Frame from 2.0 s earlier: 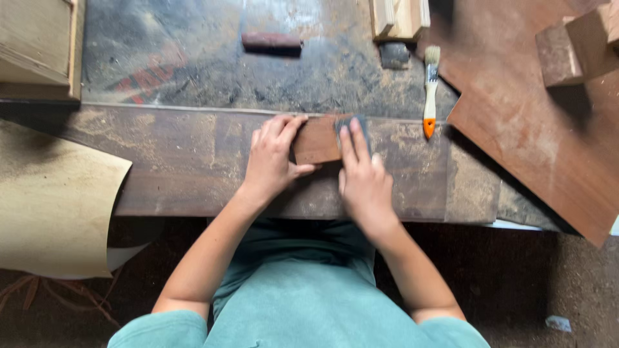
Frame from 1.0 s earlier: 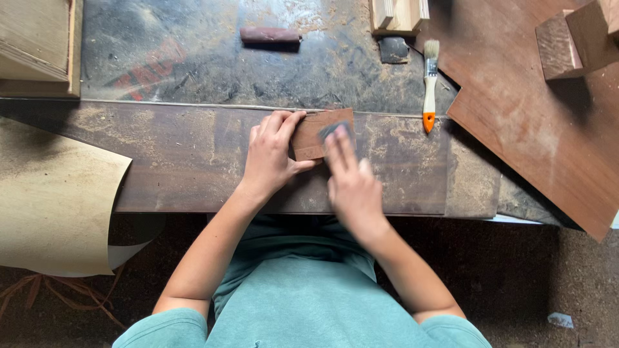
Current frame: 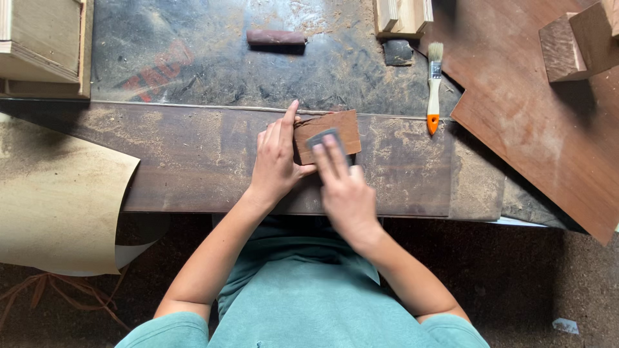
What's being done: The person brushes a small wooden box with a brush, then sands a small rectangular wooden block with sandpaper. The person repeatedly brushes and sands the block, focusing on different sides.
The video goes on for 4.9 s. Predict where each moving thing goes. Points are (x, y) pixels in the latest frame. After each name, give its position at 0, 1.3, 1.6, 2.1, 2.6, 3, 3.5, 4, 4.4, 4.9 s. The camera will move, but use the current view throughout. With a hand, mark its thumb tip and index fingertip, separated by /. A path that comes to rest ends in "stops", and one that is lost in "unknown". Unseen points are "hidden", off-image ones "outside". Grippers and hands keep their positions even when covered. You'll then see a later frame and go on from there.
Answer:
gray sandpaper pad: (328, 149) (321, 151) (331, 142) (317, 145) (318, 165) (317, 163) (357, 140) (331, 160) (320, 163) (382, 149)
left hand: (323, 172)/(291, 100) (316, 169)/(288, 98) (320, 170)/(287, 100) (306, 158)/(287, 101) (309, 160)/(286, 101) (311, 159)/(285, 102) (320, 173)/(294, 109) (320, 169)/(304, 117) (313, 161)/(305, 115) (316, 172)/(315, 115)
right hand: (336, 181)/(319, 145) (327, 180)/(312, 145) (336, 173)/(320, 137) (321, 174)/(305, 139) (325, 193)/(304, 157) (327, 191)/(302, 156) (353, 168)/(348, 128) (336, 192)/(321, 154) (324, 195)/(307, 158) (380, 178)/(381, 133)

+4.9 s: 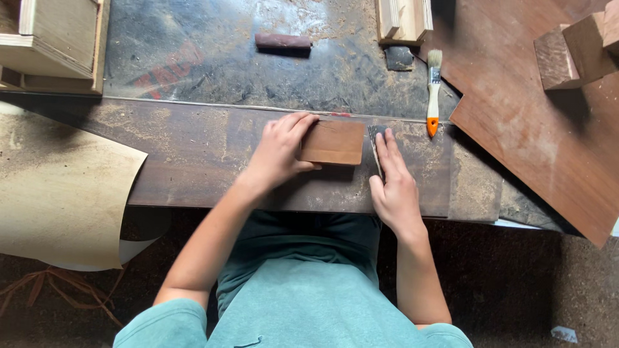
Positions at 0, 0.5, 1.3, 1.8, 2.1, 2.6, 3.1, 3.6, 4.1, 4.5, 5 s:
gray sandpaper pad: (380, 148) (355, 163) (352, 162) (356, 153) (356, 141) (355, 146) (354, 150) (373, 151) (361, 162) (354, 157) (353, 171)
left hand: (315, 171)/(315, 115) (332, 171)/(317, 111) (331, 172)/(313, 111) (331, 172)/(312, 110) (330, 171)/(312, 109) (331, 172)/(311, 111) (331, 171)/(312, 112) (354, 182)/(300, 112) (325, 184)/(318, 98) (334, 181)/(313, 98) (328, 187)/(319, 106)
right hand: (378, 176)/(379, 132) (353, 192)/(345, 155) (351, 194)/(343, 153) (355, 184)/(346, 144) (354, 170)/(347, 130) (353, 170)/(344, 132) (355, 178)/(345, 139) (367, 180)/(371, 138) (364, 192)/(353, 155) (343, 178)/(345, 150) (344, 193)/(344, 164)

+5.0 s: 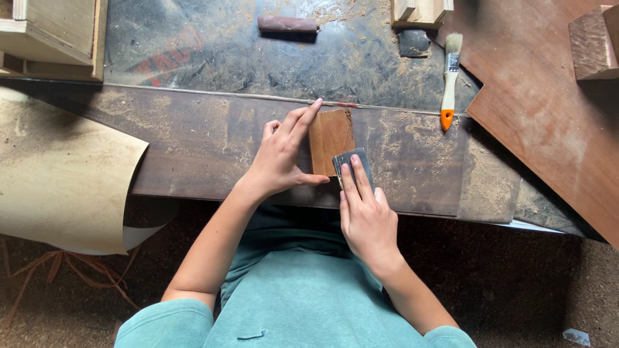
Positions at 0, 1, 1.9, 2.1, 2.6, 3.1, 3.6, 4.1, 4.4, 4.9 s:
gray sandpaper pad: (353, 171) (353, 170) (348, 122) (353, 161) (351, 157) (350, 146) (351, 138) (350, 118) (356, 166) (351, 158)
right hand: (342, 194)/(344, 164) (342, 193)/(344, 163) (338, 146)/(339, 117) (343, 183)/(344, 153) (340, 178)/(343, 149) (340, 167)/(341, 138) (340, 157)/(343, 129) (340, 141)/(341, 113) (345, 187)/(346, 158) (340, 180)/(343, 151)

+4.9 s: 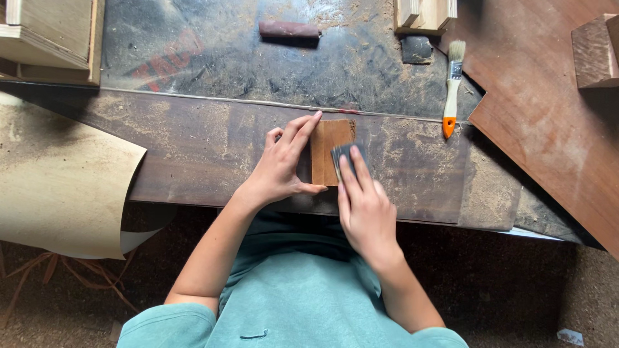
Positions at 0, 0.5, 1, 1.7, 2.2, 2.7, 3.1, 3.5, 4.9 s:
gray sandpaper pad: (350, 165) (349, 136) (348, 131) (350, 129) (353, 179) (352, 192) (346, 127) (354, 193) (351, 169)
right hand: (339, 186)/(342, 158) (340, 157)/(342, 128) (339, 151)/(341, 123) (342, 151)/(341, 123) (344, 198)/(346, 171) (342, 216)/(344, 188) (339, 148)/(338, 122) (344, 214)/(345, 186) (344, 189)/(344, 163)

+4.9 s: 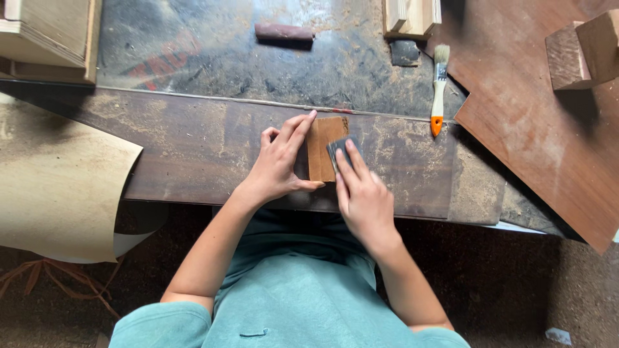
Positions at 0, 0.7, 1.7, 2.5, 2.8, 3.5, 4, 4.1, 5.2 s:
gray sandpaper pad: (345, 158) (347, 154) (347, 156) (351, 184) (346, 131) (344, 133) (351, 183) (348, 160) (330, 182)
right hand: (339, 177)/(338, 152) (339, 173)/(340, 148) (338, 175)/(340, 149) (342, 201)/(343, 175) (337, 146)/(338, 120) (336, 148)/(336, 123) (342, 201)/(344, 174) (340, 180)/(341, 154) (320, 207)/(319, 177)

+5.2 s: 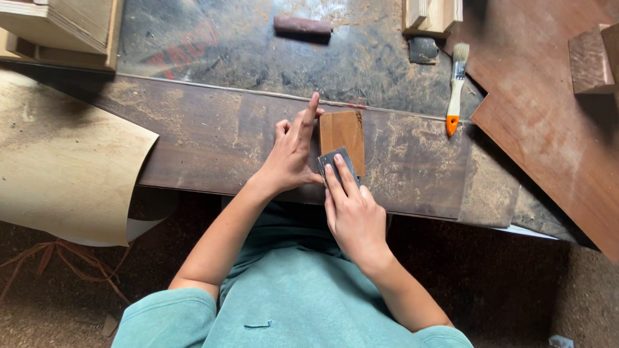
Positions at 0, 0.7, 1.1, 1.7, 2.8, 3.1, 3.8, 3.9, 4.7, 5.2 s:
small rectangular wooden block: (342, 143) (341, 142) (354, 129) (356, 127) (339, 154) (338, 158) (336, 151) stops
gray sandpaper pad: (338, 171) (339, 165) (334, 123) (338, 123) (365, 177) (366, 188) (366, 171) (366, 172) (369, 169) (367, 167)
left hand: (332, 187)/(312, 99) (334, 185)/(301, 95) (337, 184)/(302, 98) (335, 185)/(306, 99) (320, 183)/(313, 114) (318, 184)/(311, 131) stops
right hand: (327, 195)/(327, 166) (330, 188)/(329, 162) (323, 140)/(325, 116) (327, 143)/(329, 118) (355, 197)/(363, 168) (352, 206)/(361, 180) (353, 188)/(359, 163) stops

